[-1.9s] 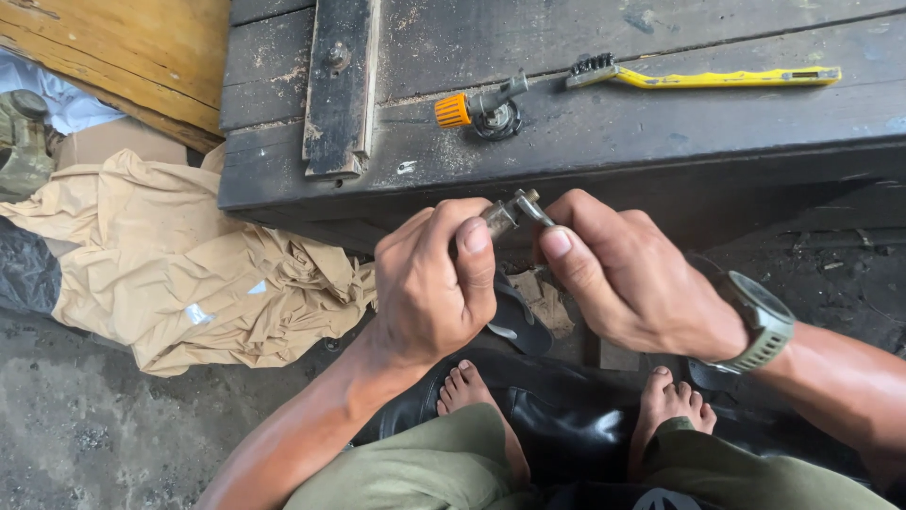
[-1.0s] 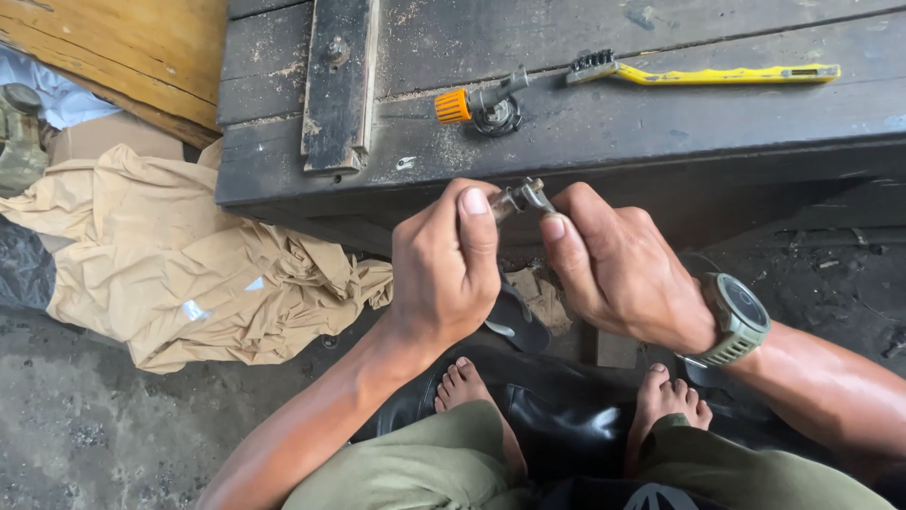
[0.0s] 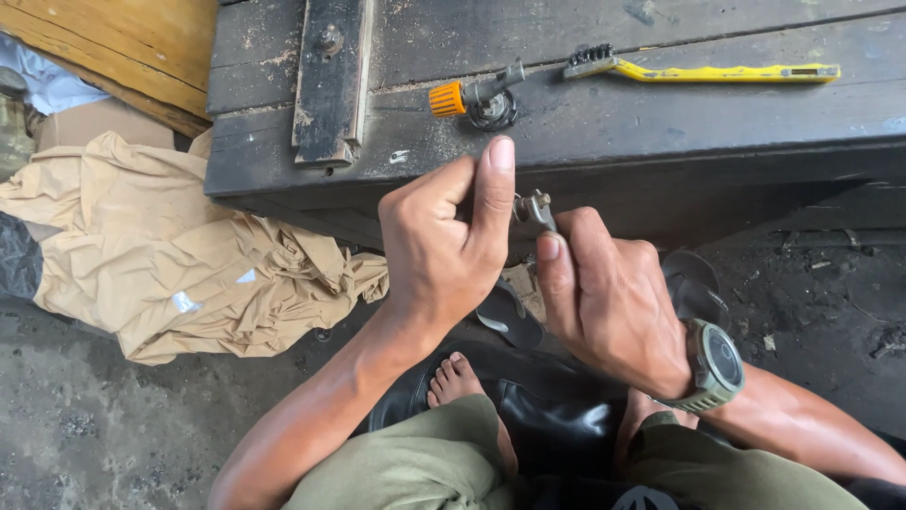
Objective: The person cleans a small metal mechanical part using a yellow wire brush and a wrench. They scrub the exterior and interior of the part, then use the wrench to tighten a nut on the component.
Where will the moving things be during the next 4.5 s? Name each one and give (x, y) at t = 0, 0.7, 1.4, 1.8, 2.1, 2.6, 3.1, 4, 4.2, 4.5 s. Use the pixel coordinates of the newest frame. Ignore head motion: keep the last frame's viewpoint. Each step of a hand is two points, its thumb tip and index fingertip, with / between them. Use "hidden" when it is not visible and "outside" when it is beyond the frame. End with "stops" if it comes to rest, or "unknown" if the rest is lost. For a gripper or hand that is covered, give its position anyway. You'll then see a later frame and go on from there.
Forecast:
silver open-end wrench: (549, 227) (551, 238) (562, 220) (542, 242) (535, 253) (534, 276) (528, 289) (556, 304) (548, 310) (545, 310)
cylindrical metal sleeve: (517, 208) (512, 228) (524, 206) hidden hidden hidden hidden (510, 301) (506, 305) (505, 306)
metal stem with brass nozzle: (531, 205) (528, 225) (539, 203) (526, 224) (524, 231) (526, 260) (517, 276) (521, 308) (515, 315) (513, 316)
left hand: (506, 154)/(473, 229) (485, 199)/(513, 235) (507, 185)/(511, 200) (481, 180)/(503, 226) (469, 183)/(503, 238) (485, 199)/(510, 258) (487, 208)/(512, 277) (515, 238)/(518, 299) (517, 243)/(514, 302) (522, 247)/(515, 304)
right hand: (549, 245)/(559, 246) (560, 256)/(551, 263) (571, 231)/(559, 247) (551, 255)/(540, 265) (538, 268)/(536, 268) (538, 292)/(539, 280) (531, 302)/(536, 287) (555, 313)/(548, 277) (548, 315)/(541, 277) (542, 312)/(544, 280)

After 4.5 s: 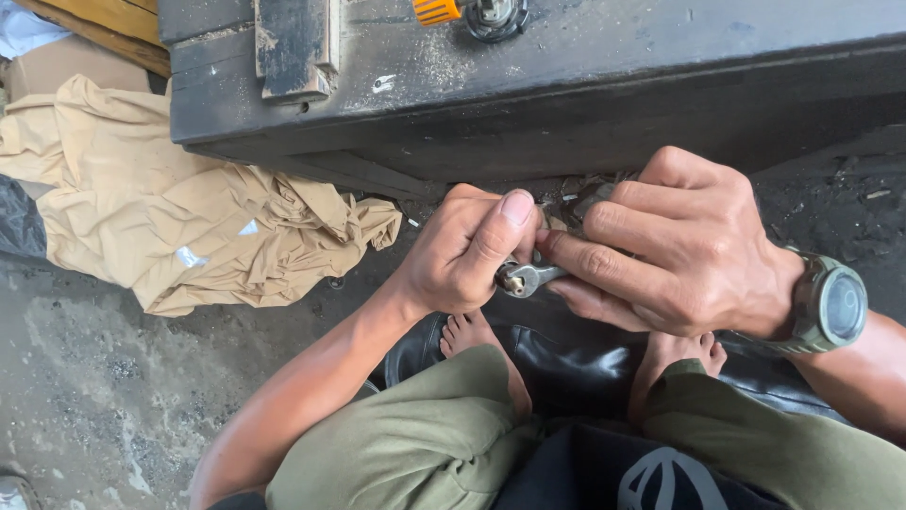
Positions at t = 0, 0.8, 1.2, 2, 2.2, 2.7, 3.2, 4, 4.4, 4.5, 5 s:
silver open-end wrench: (552, 275) (557, 251) (541, 234) (549, 291) (540, 255) (530, 274) (584, 243) (549, 286) (485, 247) (510, 219) (636, 192)
cylindrical metal sleeve: (505, 271) (501, 245) (503, 214) hidden hidden hidden hidden hidden hidden hidden hidden
metal stem with brass nozzle: (514, 282) (511, 249) (520, 219) (514, 206) (506, 185) (525, 201) (542, 215) hidden hidden hidden (486, 187)
left hand: (523, 201)/(518, 265) (485, 173)/(506, 233) (460, 165)/(499, 203) (494, 212)/(490, 205) (484, 175)/(467, 192) (493, 186)/(477, 209) (521, 198)/(505, 217) (549, 158)/(504, 199) (532, 177)/(497, 213) (517, 162)/(486, 209) (464, 149)/(446, 194)
right hand: (548, 280)/(551, 239) (544, 266)/(548, 236) (538, 246)/(537, 237) (526, 287)/(505, 310) (524, 307)/(534, 166) (521, 309)/(517, 270) (569, 251)/(561, 252) (594, 324)/(585, 269) (583, 253)/(568, 234) (556, 251)/(553, 235) (728, 200)/(672, 240)

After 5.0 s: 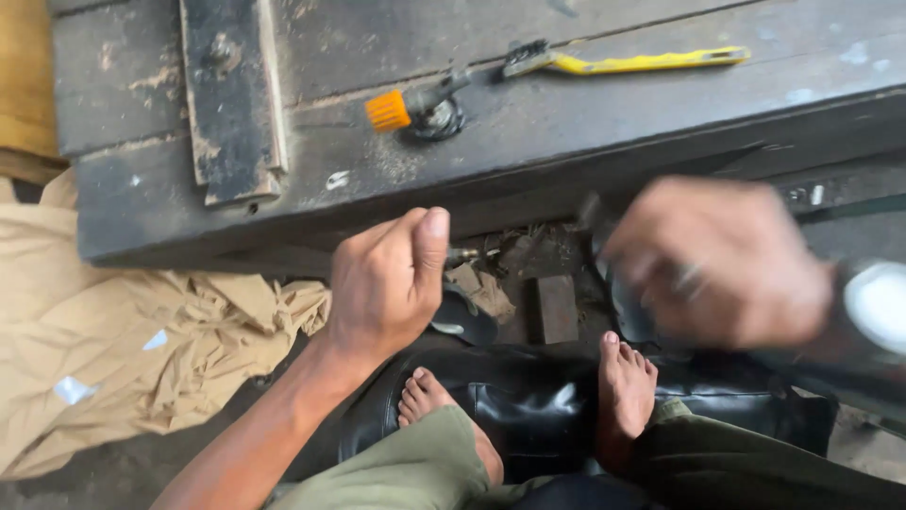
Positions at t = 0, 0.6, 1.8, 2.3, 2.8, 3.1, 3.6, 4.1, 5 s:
silver open-end wrench: (644, 248) outside stops
yellow wire brush: (626, 64) hidden (555, 210) (518, 235) (555, 199) (530, 172) (504, 173) (489, 183) (506, 195)
cylindrical metal sleeve: hidden (451, 263) (459, 273) (479, 276) (461, 250) (464, 252) (497, 263) (501, 270) (541, 305)
metal stem with brass nozzle: (459, 255) (466, 266) (474, 282) (493, 285) (480, 246) (491, 217) (498, 275) (504, 285) (556, 328)
small metal screw: hidden hidden hidden hidden hidden (467, 254) (518, 230) (524, 240) (564, 269)
left hand: (437, 225)/(419, 266) (465, 272)/(468, 242) (448, 263)/(461, 247) (473, 264)/(487, 249) (456, 253)/(457, 220) (487, 257)/(456, 230) (491, 259)/(488, 223) (492, 262)/(498, 228) (522, 331)/(522, 267)

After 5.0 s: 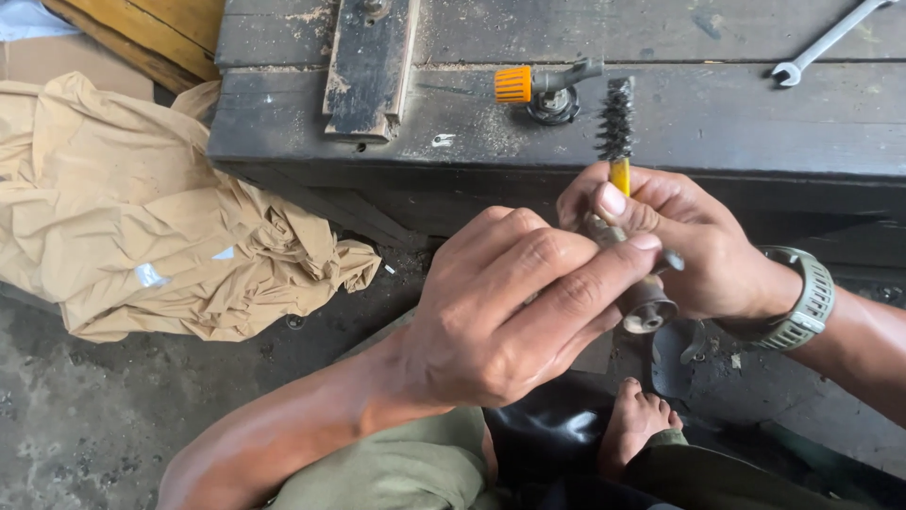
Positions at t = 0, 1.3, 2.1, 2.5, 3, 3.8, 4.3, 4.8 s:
yellow wire brush: (620, 184) (648, 177) (684, 179) (668, 187) (693, 161) (679, 191) (639, 178) (762, 98)
cylindrical metal sleeve: (636, 290) (542, 202) (553, 215) (554, 229) (573, 215) (577, 221) (559, 220) (669, 120)
metal stem with brass nozzle: (646, 316) (510, 200) (497, 232) (504, 250) (524, 226) (546, 256) (533, 251) (598, 191)
small metal screw: (671, 261) (552, 170) (536, 188) (540, 202) (568, 189) (555, 216) (603, 169) (646, 127)
left hand: (628, 298)/(642, 241) (578, 235)/(546, 180) (581, 244)/(546, 209) (589, 258)/(541, 217) (524, 237)/(518, 212) (547, 221)/(546, 207) (553, 186)/(513, 221) (651, 104)/(608, 124)
right hand: (605, 197)/(566, 226) (603, 216)/(585, 200) (611, 210)/(605, 194) (607, 207)/(595, 221) (612, 218)/(621, 196) (605, 216)/(580, 183) (593, 201)/(572, 177) (690, 113)/(716, 96)

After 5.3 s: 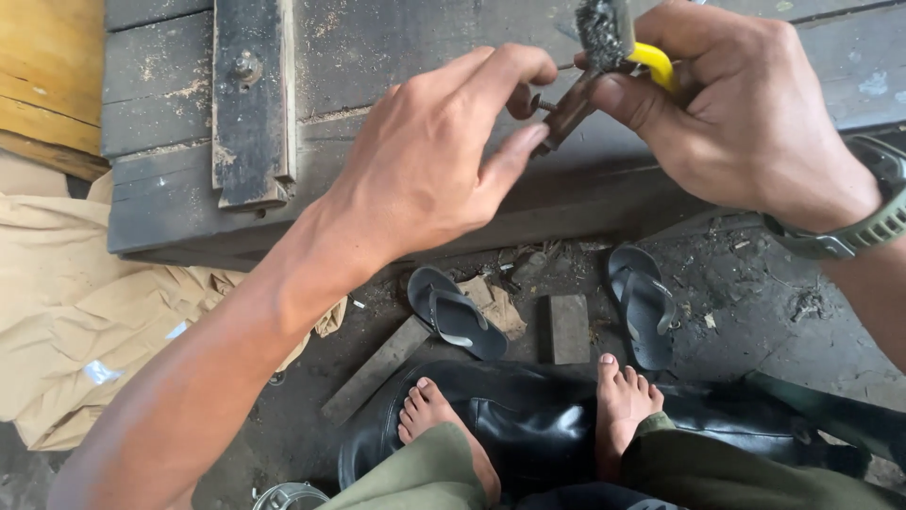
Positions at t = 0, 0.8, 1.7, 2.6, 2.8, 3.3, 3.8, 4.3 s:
yellow wire brush: (655, 62) (739, 35) (680, 60) (650, 57) (660, 46) (697, 167) (562, 282) (549, 284)
cylindrical metal sleeve: (571, 111) (621, 83) (604, 95) (594, 89) (592, 90) (607, 87) hidden hidden
metal stem with brass nozzle: (544, 147) (573, 118) (524, 159) (501, 208) (505, 213) (503, 262) (495, 320) (500, 323)
small metal screw: (542, 103) (519, 113) (554, 73) (554, 73) (554, 73) (554, 73) hidden hidden
gas torch valve with orange knob: hidden (384, 65) (408, 69) (408, 69) (408, 69) (408, 69) hidden hidden
left hand: (535, 120)/(533, 94) (536, 150)/(517, 88) (497, 185)/(484, 173) (481, 243)/(463, 227) (487, 254)/(469, 244) (476, 310)/(462, 295) (490, 339)/(476, 329) (492, 344)/(502, 338)
right hand: (594, 85)/(636, 85) (652, 65)/(640, 58) (632, 92)/(655, 67) (597, 109)/(651, 72) (603, 110)/(702, 122) (622, 184)/(624, 134) (522, 311)/(507, 299) (515, 301)/(492, 301)

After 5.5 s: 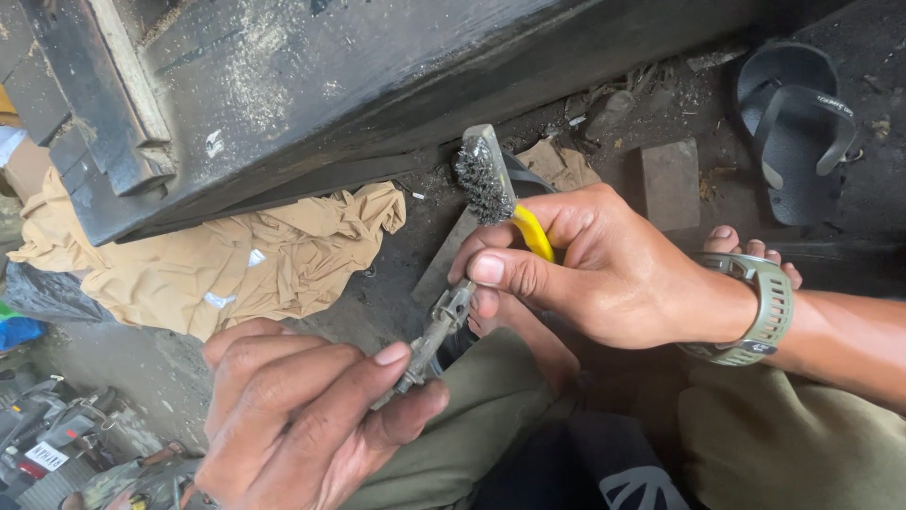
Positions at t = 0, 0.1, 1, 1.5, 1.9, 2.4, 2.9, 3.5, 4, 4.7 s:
yellow wire brush: (535, 237) (532, 236) (525, 237) (520, 243) (521, 246) (521, 246) (506, 214) (482, 197) (475, 214) (502, 212)
metal stem with brass nozzle: (435, 336) (433, 338) (445, 332) (428, 332) (415, 331) (416, 325) (393, 295) (379, 262) (377, 258) (389, 256)
left hand: (442, 377)/(395, 352) (448, 378)/(397, 356) (469, 361)/(416, 338) (441, 343)/(402, 334) (424, 343)/(390, 328) (423, 332)/(402, 318) (397, 305)/(375, 296) (385, 278)/(364, 275) (385, 275)/(367, 269) (392, 275)/(370, 270)
right hand: (475, 267)/(480, 310) (473, 268)/(478, 316) (467, 260)/(489, 311) (460, 266)/(493, 312) (461, 271)/(494, 304) (459, 270)/(482, 300) (476, 249)/(470, 210) (478, 225)/(491, 217) (478, 229)/(501, 229) (500, 222)/(521, 216)

